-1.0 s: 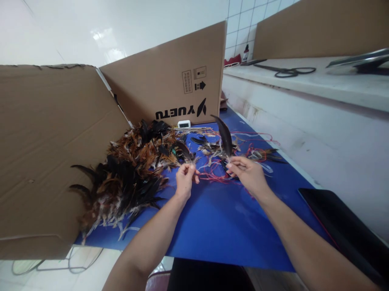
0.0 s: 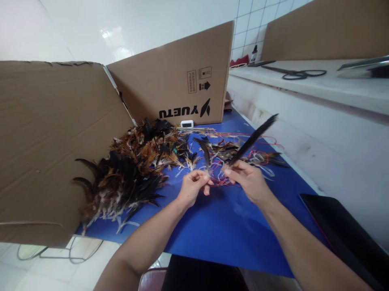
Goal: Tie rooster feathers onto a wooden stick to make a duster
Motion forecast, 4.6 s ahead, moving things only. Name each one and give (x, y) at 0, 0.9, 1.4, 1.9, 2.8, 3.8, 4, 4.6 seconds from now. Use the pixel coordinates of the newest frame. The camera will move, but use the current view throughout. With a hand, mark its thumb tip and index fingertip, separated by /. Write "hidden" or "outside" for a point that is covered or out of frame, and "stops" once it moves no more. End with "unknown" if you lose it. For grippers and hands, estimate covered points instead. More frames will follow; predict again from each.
bunch of dark rooster feathers: (206, 154) (211, 160) (210, 161) (216, 164) (220, 164) (186, 143) stops
long curved black feather: (252, 141) (231, 154) (230, 153) (231, 153) (230, 151) hidden hidden hidden
left hand: (210, 176)/(208, 179) (215, 180)/(213, 182) (215, 181)/(215, 185) (216, 181)/(217, 186) (217, 184)/(218, 190) (193, 163)/(194, 166) stops
right hand: (226, 171)/(228, 171) (216, 178)/(219, 179) (216, 178)/(219, 179) (215, 178)/(219, 180) (215, 181)/(220, 183) (217, 180)/(215, 180) (215, 184)/(213, 181) (216, 185)/(216, 190)

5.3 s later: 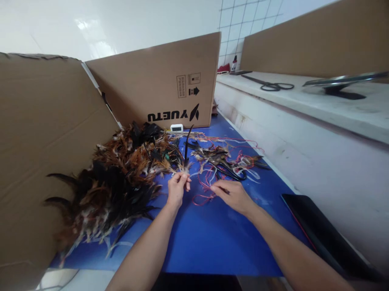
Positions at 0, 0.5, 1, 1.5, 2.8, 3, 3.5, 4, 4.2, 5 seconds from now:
bunch of dark rooster feathers: (185, 152) (181, 152) (179, 151) (181, 150) (185, 150) (185, 150) (185, 150) (186, 151) (188, 152) (198, 155)
small dark feather: hidden hidden hidden hidden hidden hidden hidden (201, 139) (211, 138) (207, 164)
small brown feather: hidden hidden hidden (215, 182) (220, 201) stops
pale plastic tying strip: hidden hidden hidden (198, 176) (199, 183) (203, 184) (203, 184) (203, 184) (203, 184) hidden
right hand: (213, 187)/(212, 192) (206, 168)/(207, 171) (203, 164)/(205, 168) (220, 190)/(219, 190) (215, 180)/(211, 182) (209, 163)/(205, 164) (200, 150)/(202, 150) (205, 153)/(205, 150) (204, 157)/(207, 156) (194, 173)/(195, 174)

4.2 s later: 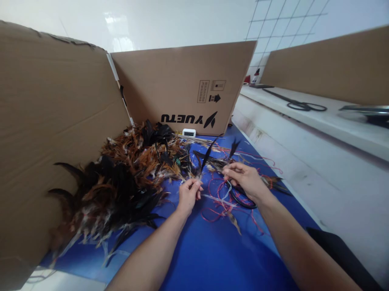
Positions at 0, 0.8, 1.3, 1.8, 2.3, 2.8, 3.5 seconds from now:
bunch of dark rooster feathers: (204, 162) (216, 167) (221, 169) (224, 173) (228, 171) (228, 169) (222, 172)
small dark feather: (233, 150) (226, 179) hidden hidden hidden hidden hidden
left hand: (200, 181)/(202, 185) (206, 186)/(207, 192) (207, 188)/(207, 194) (207, 190)/(208, 197) (212, 192)/(213, 197) (213, 193)/(213, 199) (213, 193)/(213, 202)
right hand: (223, 170)/(224, 170) (210, 186)/(211, 188) (210, 187)/(211, 189) (210, 186)/(214, 194) (213, 185)/(215, 191) (215, 186)/(215, 193) (211, 189)/(215, 196)

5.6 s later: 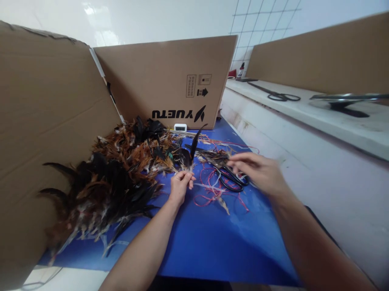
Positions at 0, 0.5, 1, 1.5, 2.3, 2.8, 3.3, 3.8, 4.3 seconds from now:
bunch of dark rooster feathers: (191, 152) (191, 152) (192, 152) (198, 155) (223, 166) (230, 170) (232, 171) (232, 170) (235, 171)
broad black feather: hidden hidden (202, 131) (235, 158) (244, 171) hidden hidden hidden hidden
left hand: (192, 173)/(193, 176) (191, 171)/(194, 174) (191, 171)/(193, 175) (196, 175)/(197, 179) (205, 183)/(203, 187) (203, 183)/(202, 189) (203, 184)/(203, 190) (205, 183)/(202, 188) (209, 188)/(206, 194)
right hand: (230, 157)/(225, 154) (207, 151)/(208, 152) (213, 145)/(214, 147) (212, 174)/(215, 177) (211, 179)/(214, 190) (209, 182)/(210, 189) (209, 182)/(209, 188) (212, 182)/(213, 189) (217, 186)/(216, 187)

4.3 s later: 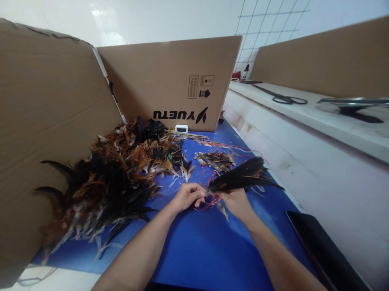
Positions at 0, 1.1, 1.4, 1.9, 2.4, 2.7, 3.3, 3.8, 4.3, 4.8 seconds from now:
bunch of dark rooster feathers: (236, 175) (234, 174) (232, 174) (231, 172) (232, 172) (232, 172) (232, 172) (232, 171) (230, 171) (227, 170)
left hand: (208, 192)/(204, 198) (189, 189)/(195, 198) (95, 246)/(122, 240) (211, 190)/(207, 198) (209, 192)/(206, 199) (209, 193)/(207, 199) (209, 193)/(207, 199) (209, 193)/(207, 199) (210, 194)/(207, 200) (209, 194)/(208, 202)

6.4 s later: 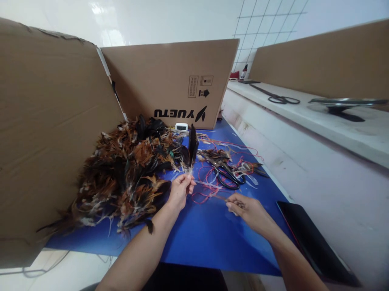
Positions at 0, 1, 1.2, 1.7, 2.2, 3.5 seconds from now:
bunch of dark rooster feathers: (191, 150) (182, 146) (178, 145) (171, 142) (185, 146) (202, 154)
pale plastic tying strip: (208, 185) (205, 184) (200, 183) (195, 177) (208, 168) (206, 184)
left hand: (193, 175)/(193, 179) (186, 170)/(186, 174) (182, 168)/(184, 172) (177, 166)/(178, 169) (187, 171)/(188, 175) (198, 178)/(197, 183)
right hand: (228, 203)/(227, 206) (221, 184)/(216, 185) (216, 187)/(211, 187) (205, 178)/(204, 183) (216, 175)/(218, 177) (214, 188)/(214, 191)

